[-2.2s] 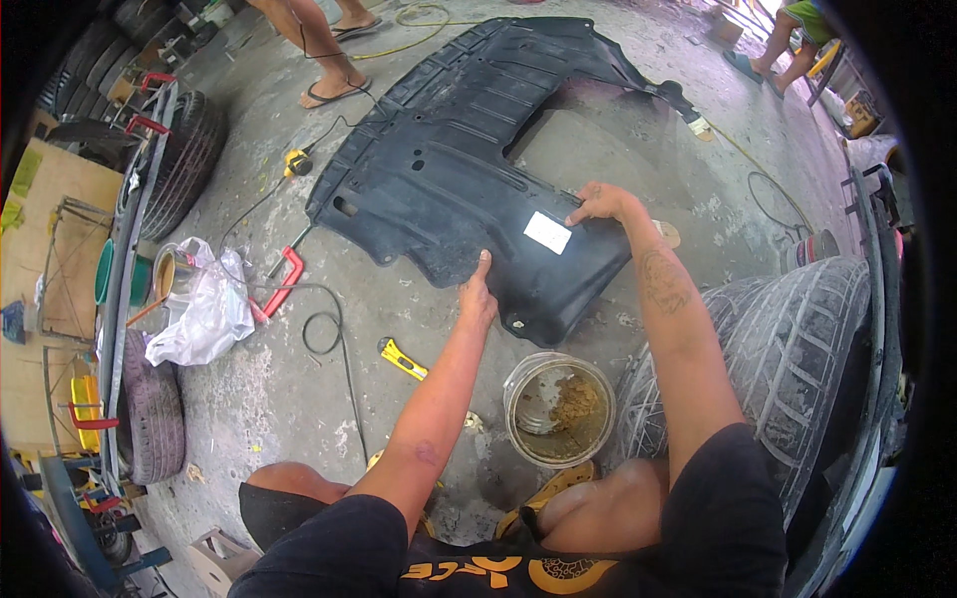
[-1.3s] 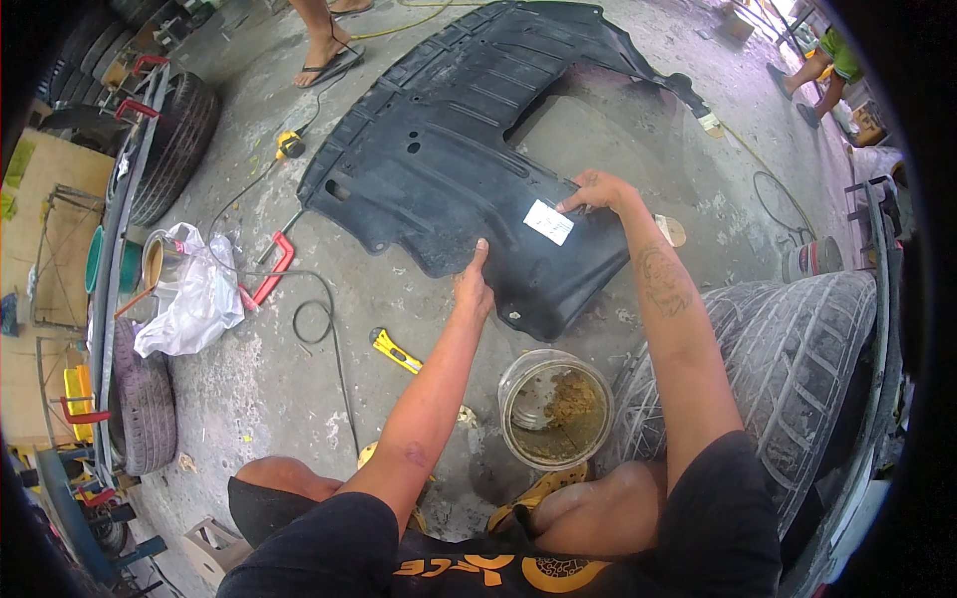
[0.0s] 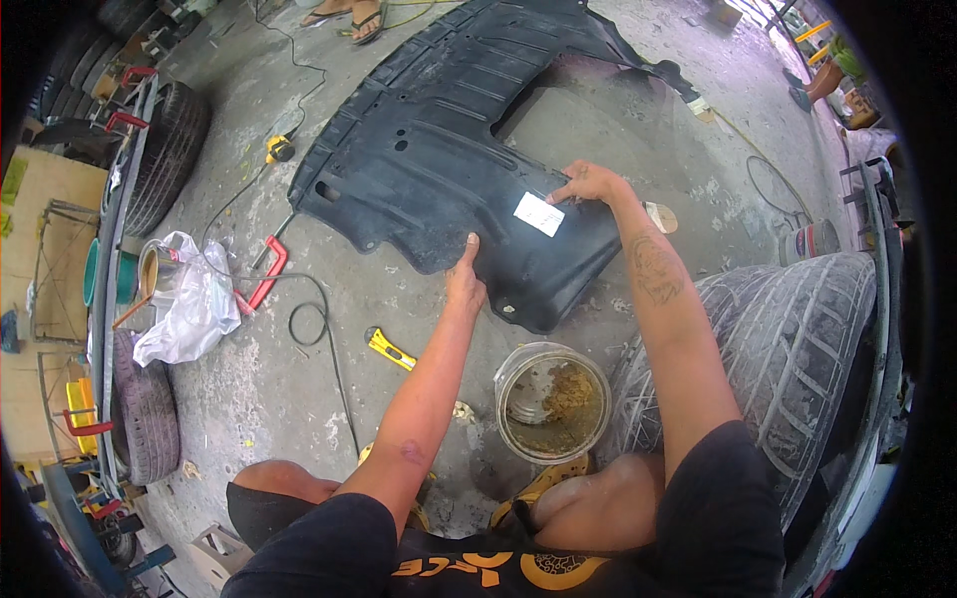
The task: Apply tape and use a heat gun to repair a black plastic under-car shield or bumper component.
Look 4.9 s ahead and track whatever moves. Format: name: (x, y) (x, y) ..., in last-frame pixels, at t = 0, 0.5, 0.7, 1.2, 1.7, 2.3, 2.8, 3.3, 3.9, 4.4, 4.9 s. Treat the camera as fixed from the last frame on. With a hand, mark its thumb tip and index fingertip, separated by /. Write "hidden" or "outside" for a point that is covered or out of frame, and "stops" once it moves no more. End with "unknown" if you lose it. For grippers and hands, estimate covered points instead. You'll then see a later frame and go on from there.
right hand: (549, 204)/(565, 177) (551, 203)/(560, 185) (554, 200)/(556, 178) (558, 194)/(555, 179) (559, 208)/(555, 191) (562, 206)/(564, 192) (564, 211)/(557, 191) (559, 209)/(555, 195) (559, 210)/(558, 195) (560, 206)/(558, 185) (558, 204)/(560, 176)

